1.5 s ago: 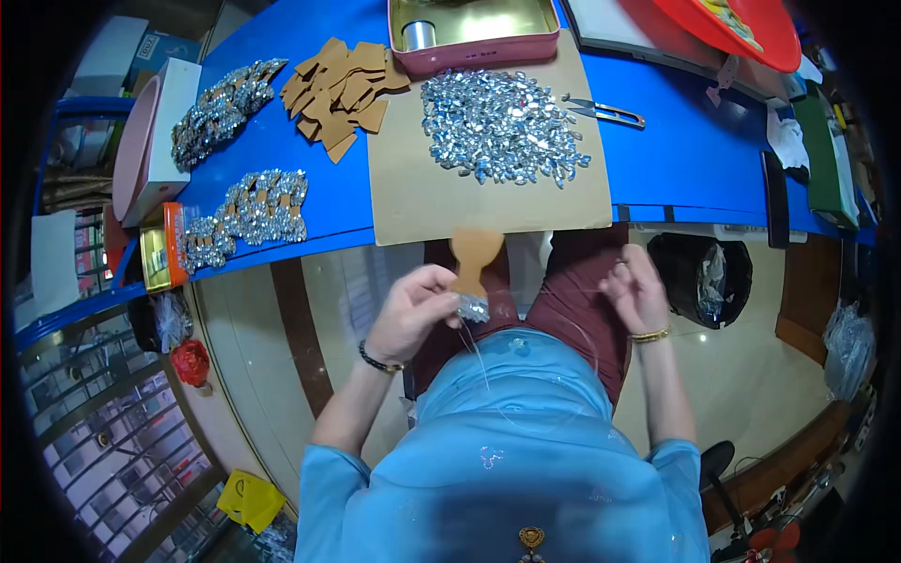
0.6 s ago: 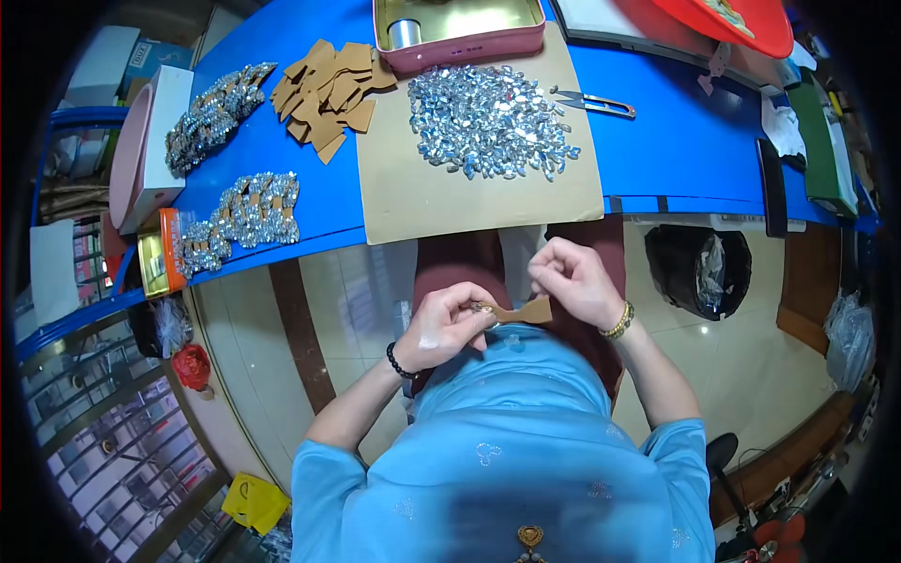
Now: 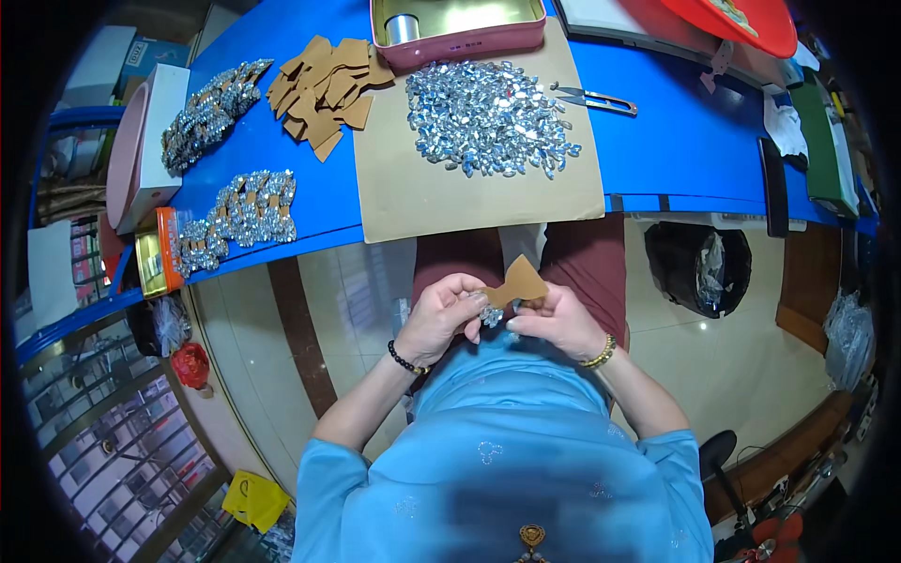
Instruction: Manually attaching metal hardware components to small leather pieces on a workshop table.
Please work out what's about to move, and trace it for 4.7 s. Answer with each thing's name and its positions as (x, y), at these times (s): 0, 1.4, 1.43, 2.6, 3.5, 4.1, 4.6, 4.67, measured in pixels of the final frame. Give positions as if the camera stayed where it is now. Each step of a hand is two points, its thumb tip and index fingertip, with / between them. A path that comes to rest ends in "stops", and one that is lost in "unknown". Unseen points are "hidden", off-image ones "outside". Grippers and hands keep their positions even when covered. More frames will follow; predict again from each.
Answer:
tan bow-shaped leather piece with rhinestones: (507, 293) (509, 318) (509, 319) (512, 318) (514, 369) (517, 355) (529, 326) (530, 328)
sewing needle with clear thread: (512, 318) (510, 328) (510, 329) (510, 332) (510, 343) hidden hidden hidden
left hand: (483, 296)/(486, 292) (486, 337)/(487, 328) (486, 337)/(488, 328) (488, 335)/(490, 330) (494, 336)/(500, 342) (497, 315)/(508, 328) (505, 301)/(513, 311) (505, 300)/(513, 311)
right hand: (515, 308)/(508, 295) (523, 336)/(523, 326) (523, 337)/(522, 326) (531, 346)/(520, 337) (526, 345)/(518, 341) (520, 335)/(514, 321) (771, 187)/(800, 181) (767, 189)/(800, 182)

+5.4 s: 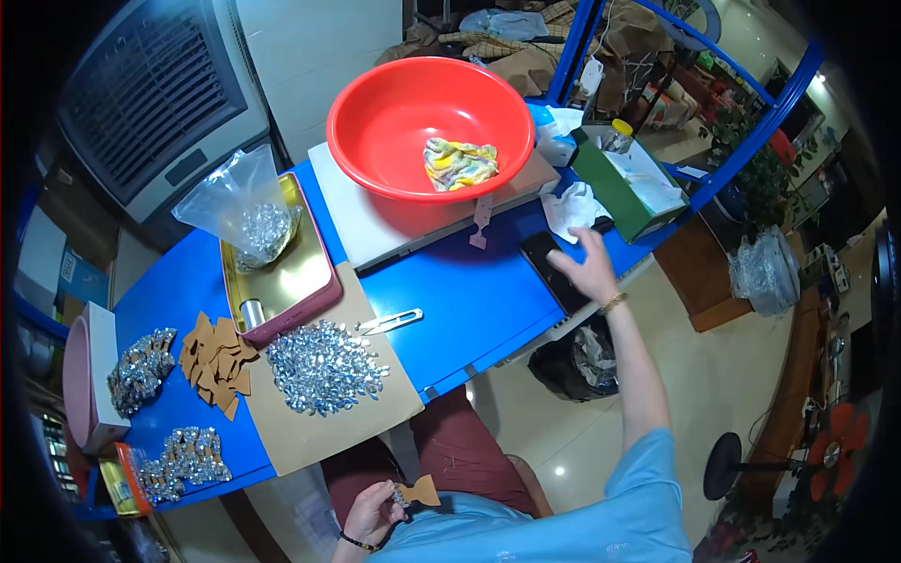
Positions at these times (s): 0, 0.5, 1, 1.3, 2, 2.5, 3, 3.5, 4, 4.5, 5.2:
tan bow-shaped leather piece with rhinestones: (414, 494) (421, 488) (403, 491) (388, 486) (384, 486) (305, 488) (355, 479) (371, 483) (377, 485) (378, 485) (378, 499)
sewing needle with clear thread: hidden hidden hidden hidden (358, 497) (571, 429) (399, 490) (366, 490) (371, 493) stops
left hand: (387, 484)/(397, 489) (393, 477)/(404, 485) (373, 484)/(386, 489) (360, 489)/(372, 489) (385, 494)/(381, 489) (301, 500)/(294, 497) (335, 487)/(340, 481) (353, 488)/(361, 486) (358, 490)/(366, 490) (361, 491)/(368, 491) (373, 500)/(364, 492)

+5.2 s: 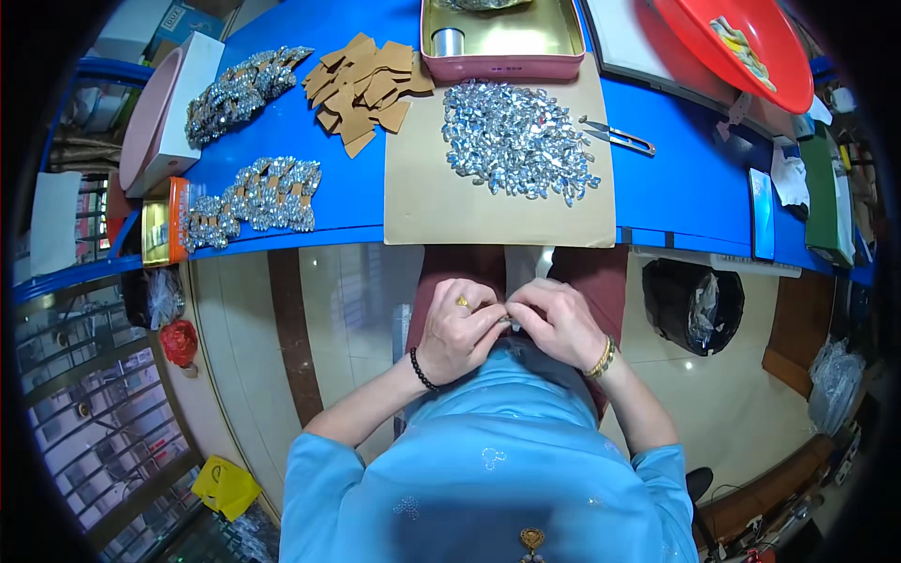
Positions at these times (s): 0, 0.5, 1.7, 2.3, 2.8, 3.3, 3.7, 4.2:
tan bow-shaped leather piece with rhinestones: (510, 321) (511, 318) (475, 320) (500, 325) (505, 330) (502, 329) (505, 334) (503, 317)
sewing needle with clear thread: (507, 312) (519, 312) (623, 325) (516, 328) (520, 333) (518, 330) (519, 332) (511, 316)
left hand: (500, 318)/(500, 305) (502, 329)/(501, 319) (482, 314)/(483, 300) (508, 323)/(512, 302) (509, 328)/(515, 312) (507, 326)/(513, 311) (513, 331)/(518, 316) (506, 315)/(503, 302)
right hand: (522, 300)/(524, 297) (524, 289)/(520, 300) (635, 310)/(634, 308) (524, 332)/(524, 328) (528, 334)/(525, 333) (526, 329)/(523, 329) (525, 332)/(520, 327) (526, 309)/(532, 289)

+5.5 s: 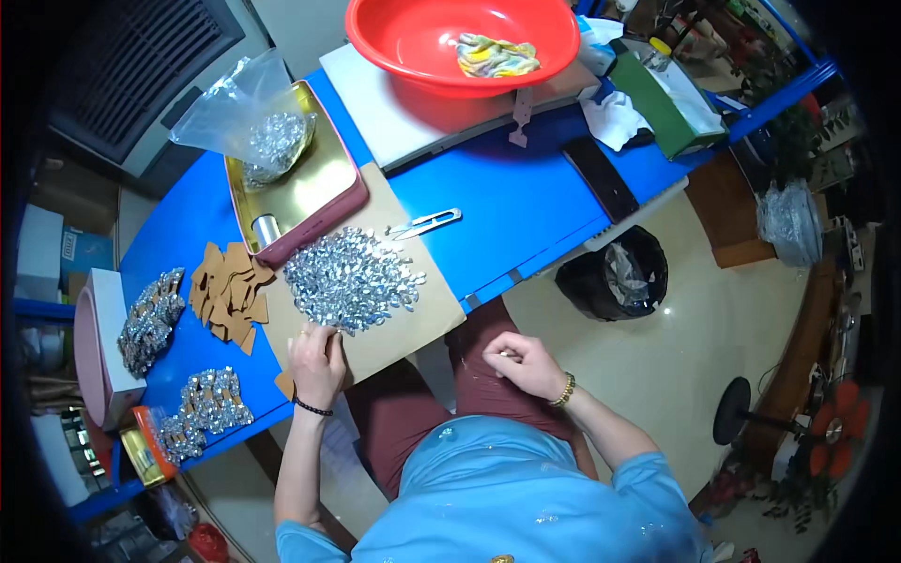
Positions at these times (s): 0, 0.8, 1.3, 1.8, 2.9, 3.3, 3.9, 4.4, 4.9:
sewing needle with clear thread: (489, 355) (392, 361) (394, 363) (394, 369) (380, 349) (381, 349) (381, 349) (382, 349) (390, 353)
left hand: (335, 336)/(335, 328) (380, 363)/(383, 354) (384, 366)/(387, 357) (404, 373)/(403, 366) (370, 347)/(375, 345) (370, 348)/(377, 345) (373, 349)/(372, 343) (376, 353)/(372, 346) (385, 363)/(382, 359)
right hand: (491, 355)/(491, 357) (407, 367)/(397, 359) (407, 368)/(399, 361) (402, 355)/(406, 349) (391, 349)/(384, 344) unknown

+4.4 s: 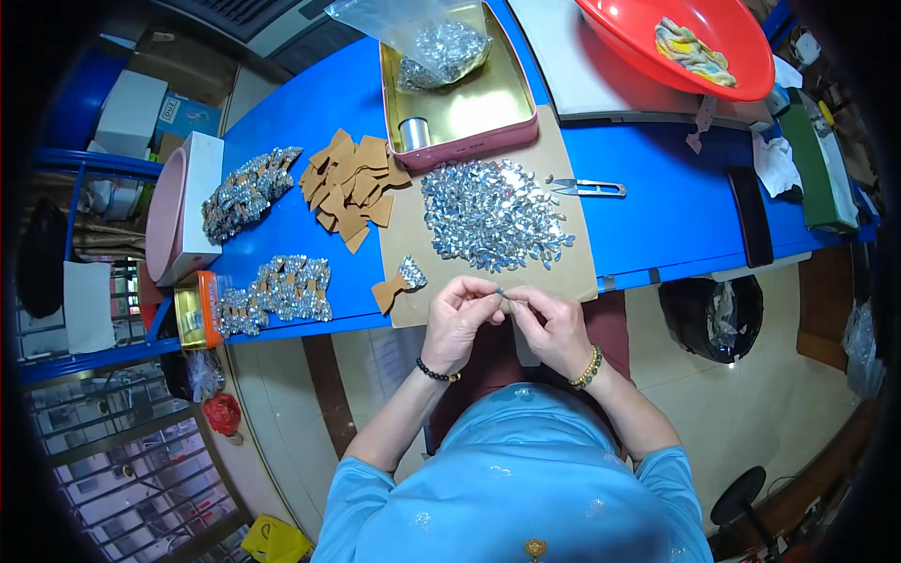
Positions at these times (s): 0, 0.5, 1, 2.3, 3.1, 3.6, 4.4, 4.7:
sewing needle with clear thread: (504, 296) (508, 301) (516, 291) (499, 293) (521, 291) (512, 290) (502, 286) (510, 278)
left hand: (494, 296)/(491, 288) (500, 310)/(500, 306) (474, 280)/(475, 273) (490, 290)/(494, 292) (509, 301)/(504, 297) (481, 274)/(478, 269) (489, 280)/(490, 276) (496, 272)/(497, 266)
right hand: (516, 302)/(512, 296) (513, 307)/(509, 309) (523, 294)/(519, 300) (512, 299)/(509, 294) (529, 278)/(528, 281) (514, 293)/(518, 289) (514, 294)/(508, 280) (522, 287)/(514, 277)

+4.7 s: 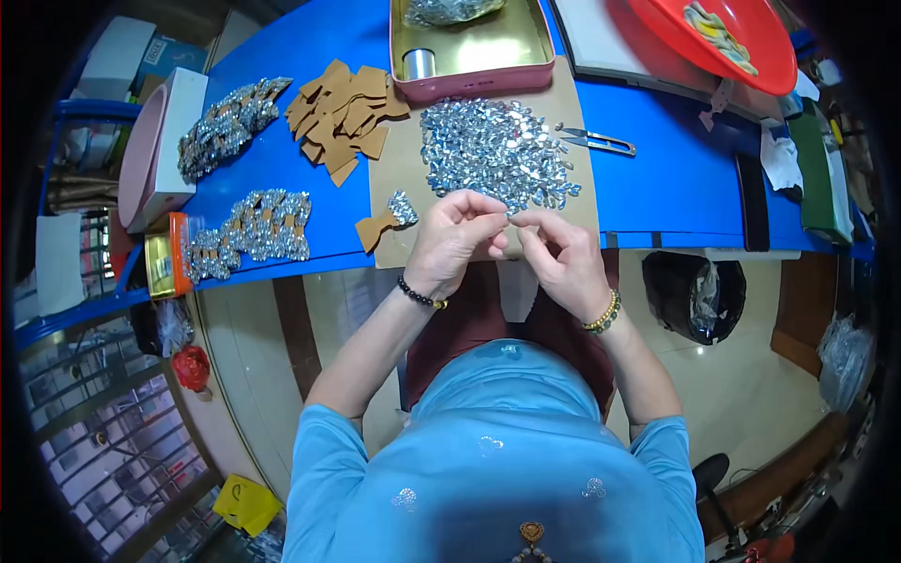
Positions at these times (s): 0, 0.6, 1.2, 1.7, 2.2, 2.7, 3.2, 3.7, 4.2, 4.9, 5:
tan bow-shaped leather piece with rhinestones: (384, 221) (384, 221) (384, 221) (384, 221) (384, 221) (384, 221) (407, 238) (423, 275) (418, 281) (412, 289) (406, 285)
sewing needle with clear thread: (512, 221) (512, 239) (507, 230) (498, 231) (503, 238) (468, 237) (409, 264) hidden hidden (441, 298) (457, 280)
left hand: (499, 213)/(499, 207) (506, 254)/(507, 250) (481, 214)/(475, 214) (488, 225)/(490, 222) (495, 237)/(498, 234) (457, 261)/(458, 255) (391, 260)/(409, 255) (402, 274)/(429, 269) (400, 289)/(424, 278) (424, 294)/(429, 294) (417, 291)/(422, 292)
right hand: (525, 232)/(517, 221) (521, 233)/(522, 234) (516, 234)/(515, 230) (513, 240)/(506, 229) (509, 240)/(507, 236) (476, 240)/(476, 241) (413, 269)/(418, 264) (425, 308)/(427, 302) (430, 315)/(429, 310) (454, 300)/(453, 295) (462, 295)/(461, 287)

